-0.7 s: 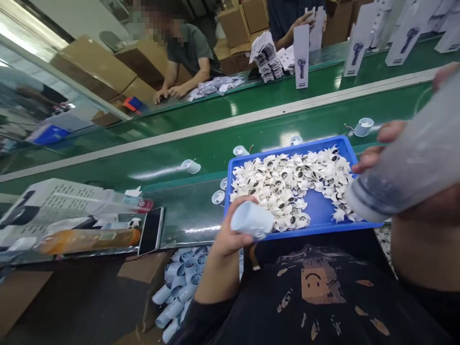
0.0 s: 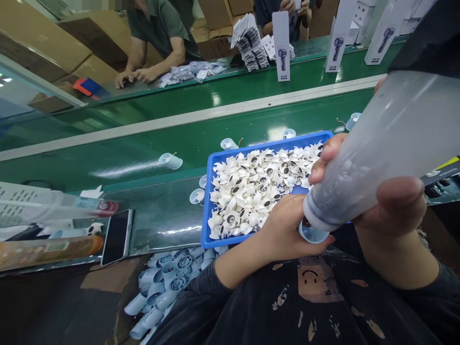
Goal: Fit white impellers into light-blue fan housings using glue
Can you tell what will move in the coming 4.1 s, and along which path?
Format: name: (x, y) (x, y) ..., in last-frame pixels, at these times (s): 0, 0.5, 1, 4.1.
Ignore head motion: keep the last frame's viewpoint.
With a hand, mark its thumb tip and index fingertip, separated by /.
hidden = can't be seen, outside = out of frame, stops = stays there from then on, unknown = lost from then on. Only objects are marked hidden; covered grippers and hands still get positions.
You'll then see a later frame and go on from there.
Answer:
translucent glue bottle: (381, 153) (407, 160) hidden (388, 167)
light-blue fan housing: (313, 230) (259, 195) (261, 192) (173, 182)
left hand: (336, 239)/(324, 221) (279, 201)/(269, 183) (281, 198)/(268, 177) (194, 257)/(179, 220)

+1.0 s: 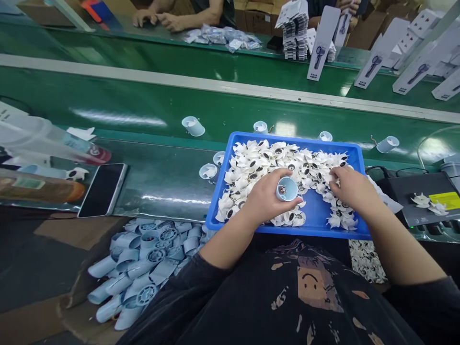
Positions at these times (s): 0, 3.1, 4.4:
translucent glue bottle: hidden outside (449, 198)
light-blue fan housing: (287, 189) (190, 151) (190, 151)
light-blue fan housing: hidden (228, 216) (260, 179)
left hand: (301, 199)/(293, 175) (218, 240)/(213, 197) (277, 192)/(264, 160)
right hand: (330, 183)/(327, 180) outside (354, 191)/(352, 187)

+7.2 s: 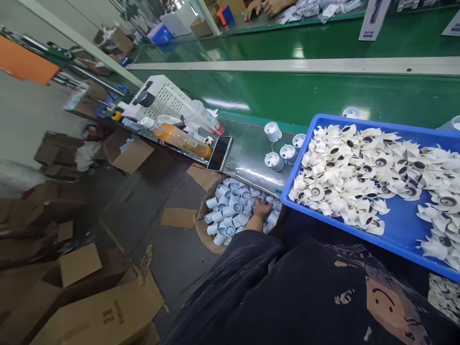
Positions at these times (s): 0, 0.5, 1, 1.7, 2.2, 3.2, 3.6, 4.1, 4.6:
light-blue fan housing: hidden (246, 197) (407, 256) outside (352, 181) (374, 219) (372, 226) (359, 228) (367, 217)
white impeller: hidden hidden hidden hidden hidden (389, 224) (374, 226) (357, 228) (368, 218)
left hand: (271, 201)/(267, 199) (255, 194)/(248, 189) (425, 285)/(440, 250) outside (379, 194)/(365, 171) (385, 233)/(392, 211) (386, 231)/(396, 217) (373, 245)/(377, 220) (383, 227)/(389, 204)

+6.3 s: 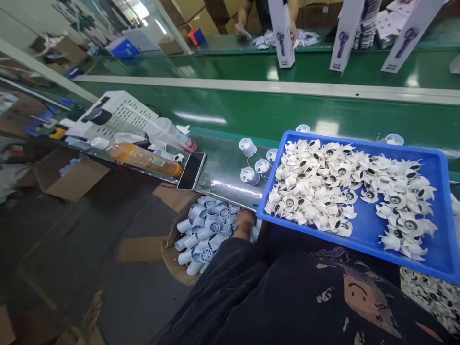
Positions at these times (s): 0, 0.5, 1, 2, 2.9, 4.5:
light-blue fan housing: hidden (206, 222) outside (345, 194) (330, 195) (358, 237)
left hand: (257, 209)/(253, 206) (215, 218)/(191, 207) (452, 306)/(444, 266) (345, 205)/(334, 178) (346, 211)/(331, 176) (342, 235)/(350, 219)

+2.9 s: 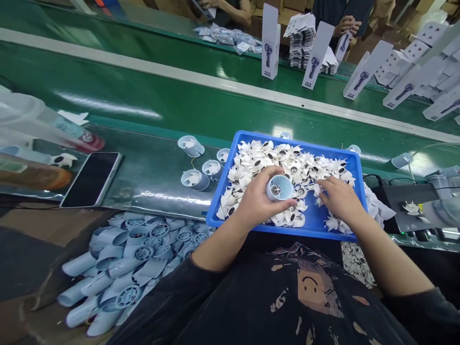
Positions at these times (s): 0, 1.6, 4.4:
light-blue fan housing: (280, 188) (307, 219) (283, 131)
left hand: (297, 203)/(283, 173) (294, 225)/(300, 210) (259, 222)/(243, 189)
right hand: (321, 194)/(315, 188) (288, 223)/(284, 219) outside

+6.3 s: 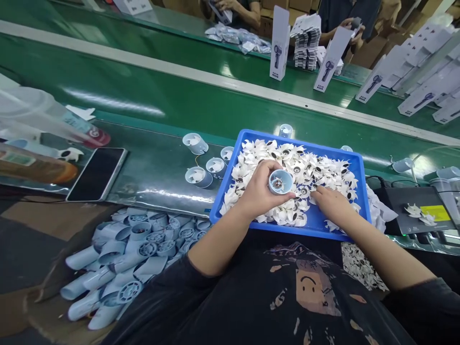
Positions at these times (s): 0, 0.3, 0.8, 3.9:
translucent glue bottle: (450, 207) (450, 207) (450, 207) outside
light-blue fan housing: (280, 182) (293, 210) (307, 223) (324, 137)
white impeller: hidden (320, 211) (303, 223) hidden
left hand: (295, 195)/(280, 171) (296, 220)/(302, 197) (310, 220)/(316, 209) (294, 231)/(317, 211)
right hand: (320, 200)/(313, 202) (328, 210)/(313, 206) (305, 218)/(302, 215) outside/(459, 184)

